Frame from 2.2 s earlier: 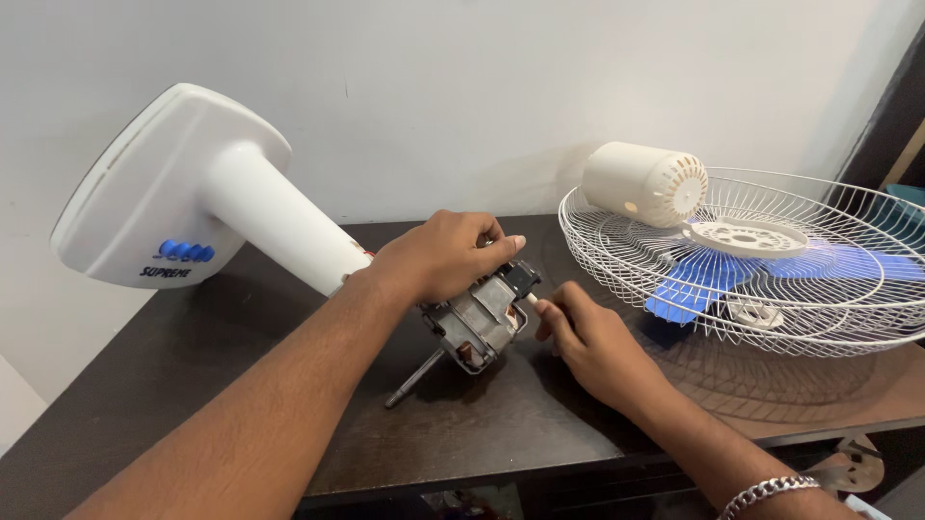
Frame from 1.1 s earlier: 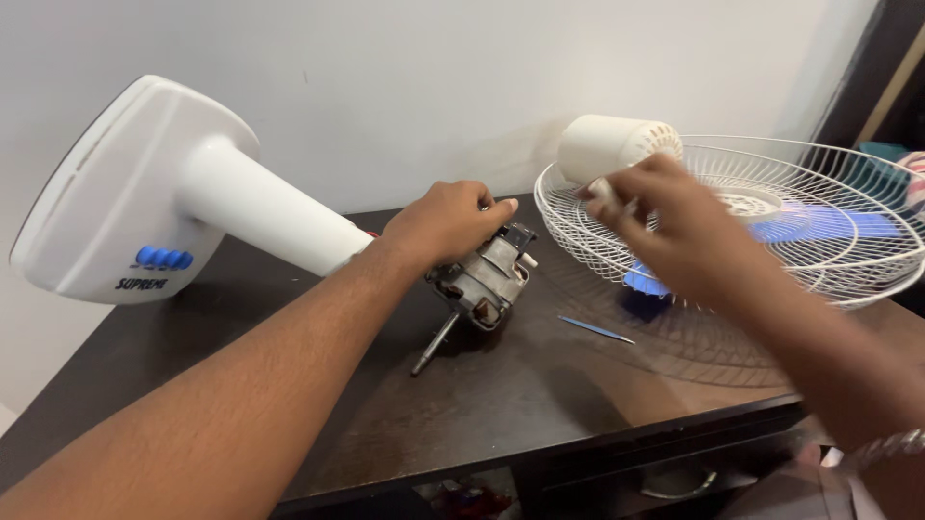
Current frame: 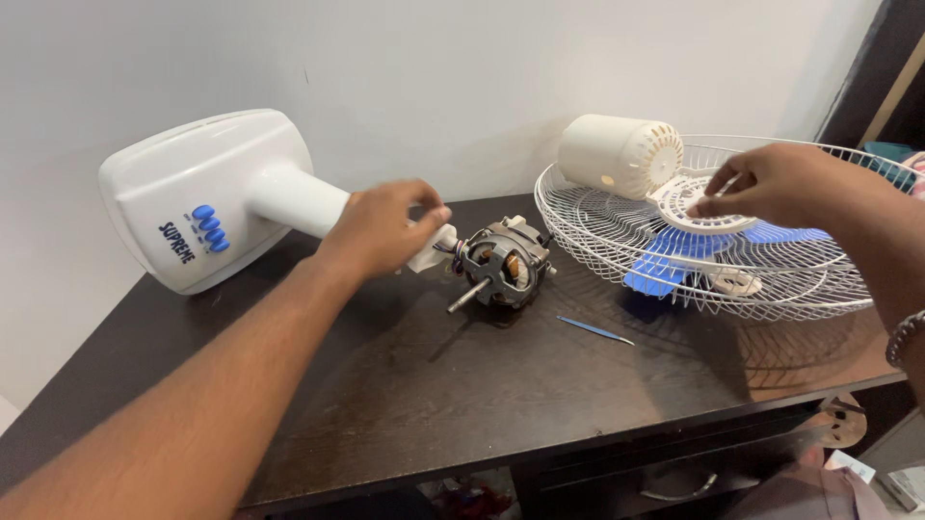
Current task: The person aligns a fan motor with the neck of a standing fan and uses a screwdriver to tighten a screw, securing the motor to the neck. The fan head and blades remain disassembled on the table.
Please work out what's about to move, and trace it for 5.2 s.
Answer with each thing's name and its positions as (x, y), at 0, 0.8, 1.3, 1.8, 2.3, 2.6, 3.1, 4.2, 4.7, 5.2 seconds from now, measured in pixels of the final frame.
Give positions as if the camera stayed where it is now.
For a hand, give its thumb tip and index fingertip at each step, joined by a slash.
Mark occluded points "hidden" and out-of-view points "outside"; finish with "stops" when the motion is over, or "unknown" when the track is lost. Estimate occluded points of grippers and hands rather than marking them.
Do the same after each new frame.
white fan stand with attached motor: (289, 198) (281, 207) (259, 231) (253, 237) (261, 209) (258, 211) (250, 218) (241, 220) (245, 216) (248, 218)
thin blue screwdriver tool: (596, 331) (596, 331) (596, 331) (586, 332) (575, 328) (574, 330) (584, 268) hidden (440, 239) (440, 239)
left hand: (439, 216)/(431, 216) (319, 206)/(337, 230) (343, 223)/(353, 244) (383, 226)/(402, 255) (395, 244)/(411, 240) (390, 243)/(411, 239) (380, 227)/(390, 229) (384, 228)/(391, 223) (367, 235)/(411, 227) (375, 235)/(418, 235)
right hand: (691, 213)/(719, 197) (508, 322)/(526, 273) (557, 304)/(564, 260) (601, 344)/(610, 329) (589, 334)/(591, 317) (593, 328)/(604, 326) (569, 273)/(560, 265) (453, 248)/(447, 232) (450, 244)/(457, 240) (437, 242)/(457, 239)

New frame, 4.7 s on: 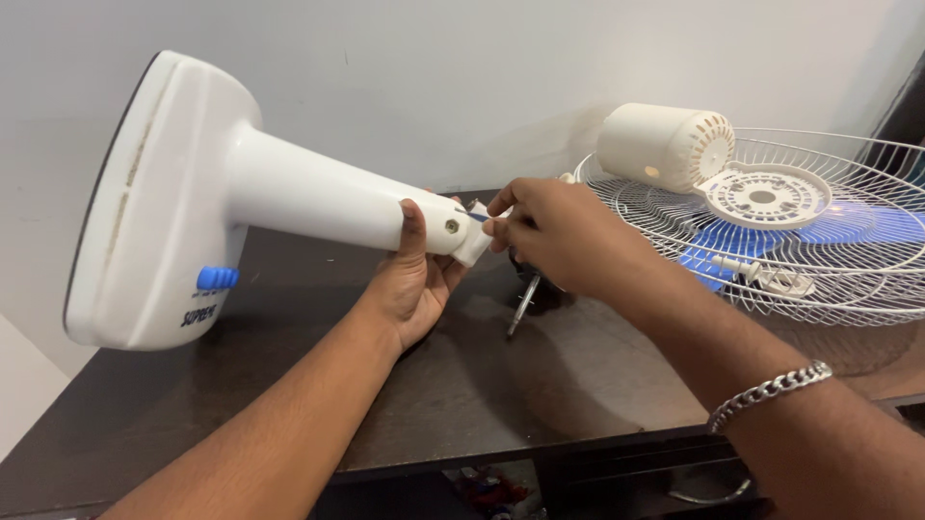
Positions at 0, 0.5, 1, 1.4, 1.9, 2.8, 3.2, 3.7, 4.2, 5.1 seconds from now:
thin blue screwdriver tool: (477, 217) (477, 217) hidden hidden hidden hidden hidden hidden (474, 196) (472, 211)
left hand: (402, 209)/(444, 203) (409, 210)/(450, 213) (414, 213)/(445, 213) (416, 211)/(446, 214) (415, 212)/(447, 213) (415, 210)/(452, 214) (415, 210)/(456, 217) (419, 210)/(454, 215) (418, 210)/(457, 216) (420, 205)/(467, 213)
right hand: (489, 223)/(494, 219) (474, 220)/(494, 218) (472, 214)/(472, 212) (487, 222)/(471, 217) (480, 221)/(473, 218) (467, 220)/(493, 216) (485, 231)/(487, 218) (468, 218)/(486, 212) (465, 206)/(472, 182) (484, 195)/(472, 181)

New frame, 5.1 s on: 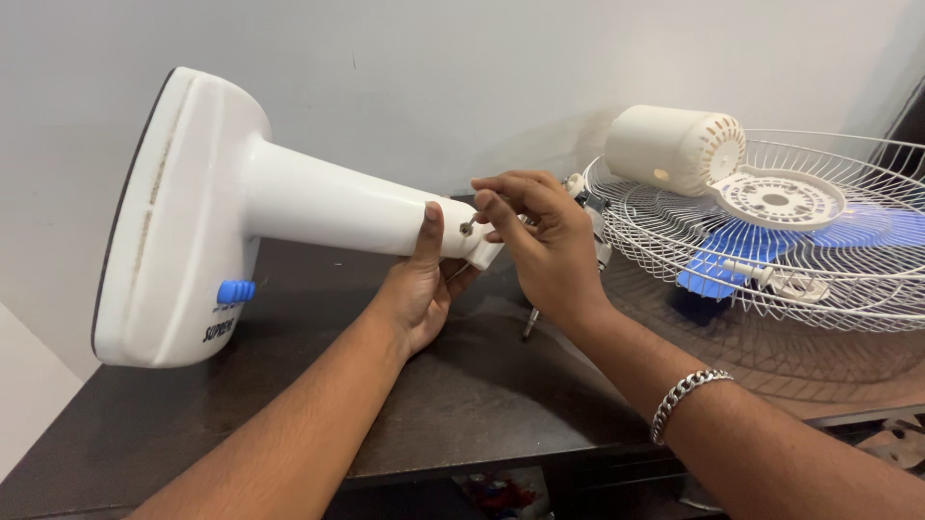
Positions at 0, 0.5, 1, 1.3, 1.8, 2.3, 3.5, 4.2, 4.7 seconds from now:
thin blue screwdriver tool: (476, 217) (479, 220) (476, 219) (479, 217) (479, 212) (484, 211) (475, 178) (601, 129) (635, 212)
left hand: (423, 211)/(470, 217) (425, 210)/(465, 217) (424, 211)/(464, 214) (425, 210)/(468, 217) (425, 210)/(462, 217) (423, 209)/(463, 217) (422, 203)/(453, 216) (417, 204)/(447, 219) (419, 206)/(446, 221)
right hand: (487, 200)/(475, 186) (489, 214)/(478, 176) (484, 215)/(476, 197) (490, 205)/(480, 171) (489, 207)/(474, 194) (493, 195)/(474, 179) (481, 167)/(472, 167) (635, 130)/(618, 128) (656, 199)/(628, 220)

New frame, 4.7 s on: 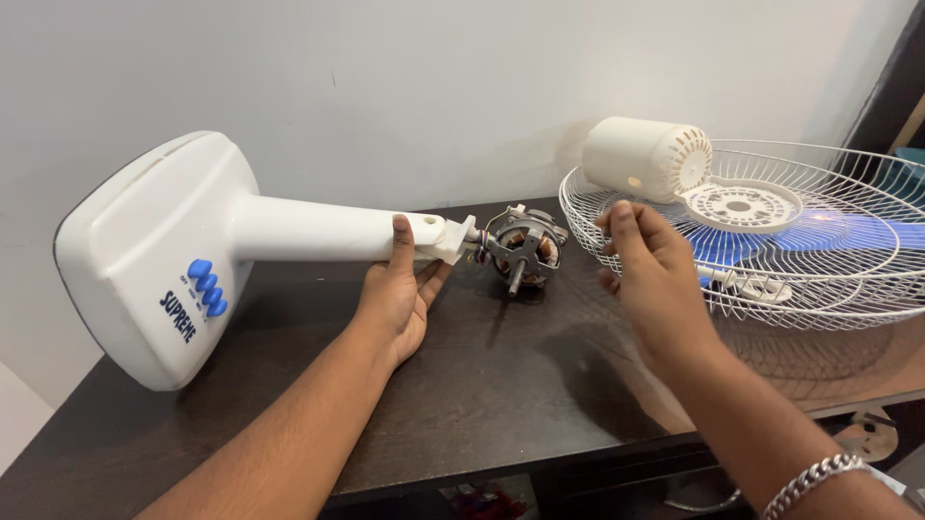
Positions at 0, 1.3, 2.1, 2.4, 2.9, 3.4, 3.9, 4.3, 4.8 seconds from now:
white fan stand with attached motor: (272, 228) (267, 217) (262, 212) stops
thin blue screwdriver tool: (604, 221) (564, 264) (469, 233) (461, 234) (456, 233) (451, 220) (445, 222) stops
left hand: (397, 220)/(425, 235) (402, 222)/(420, 233) (409, 236)/(432, 230) stops
right hand: (623, 208)/(598, 229) (561, 264)/(570, 271) (478, 235)/(477, 230) (469, 233)/(466, 224) (460, 231)/(458, 218) (456, 210)/(443, 182) (454, 206)/(439, 219) (456, 200)/(452, 197) (438, 212)/(435, 200)

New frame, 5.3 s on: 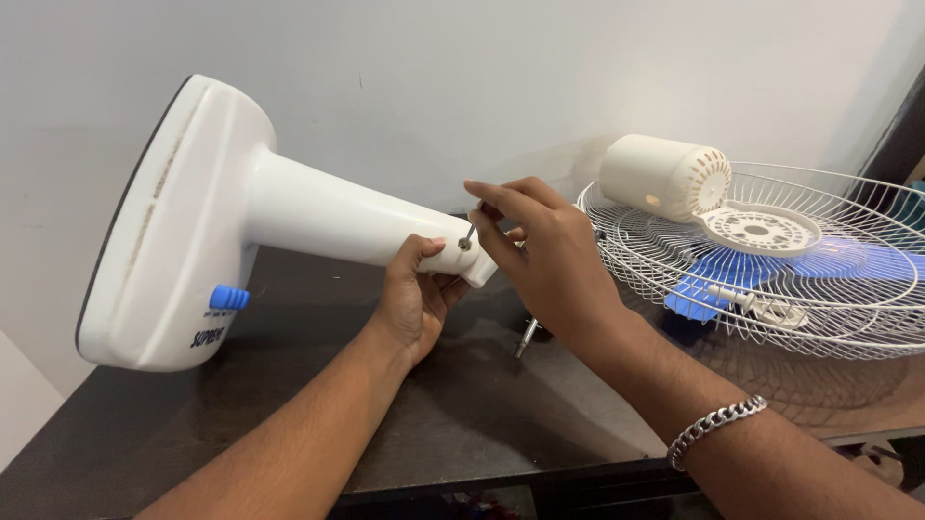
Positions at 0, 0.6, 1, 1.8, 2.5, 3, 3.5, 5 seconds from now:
right hand: (472, 216)/(463, 185) (473, 235)/(459, 207) (474, 225)/(465, 193) (463, 230)/(462, 199) (484, 236)/(477, 219) (482, 231)/(465, 224) (491, 201)/(473, 227) (488, 231)/(481, 230)

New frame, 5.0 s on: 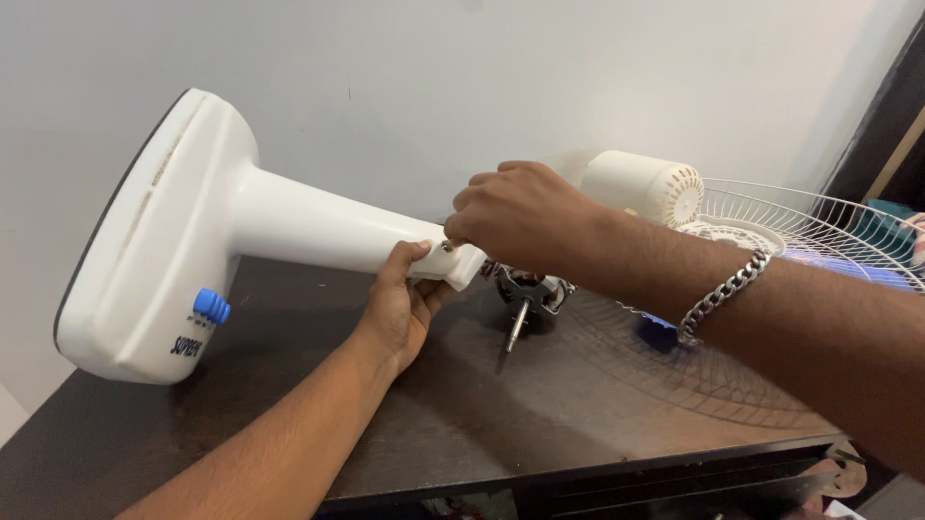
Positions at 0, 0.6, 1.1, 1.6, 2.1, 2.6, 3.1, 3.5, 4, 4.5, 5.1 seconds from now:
right hand: (469, 236)/(462, 236) (478, 250)/(485, 255) (472, 249)/(484, 238) (455, 242)/(476, 240) (464, 247)/(478, 241) (466, 243)/(481, 243) (471, 242)/(478, 241) (470, 244)/(474, 239) (451, 237)/(463, 232) (439, 241)/(458, 228) (437, 224)/(458, 226)

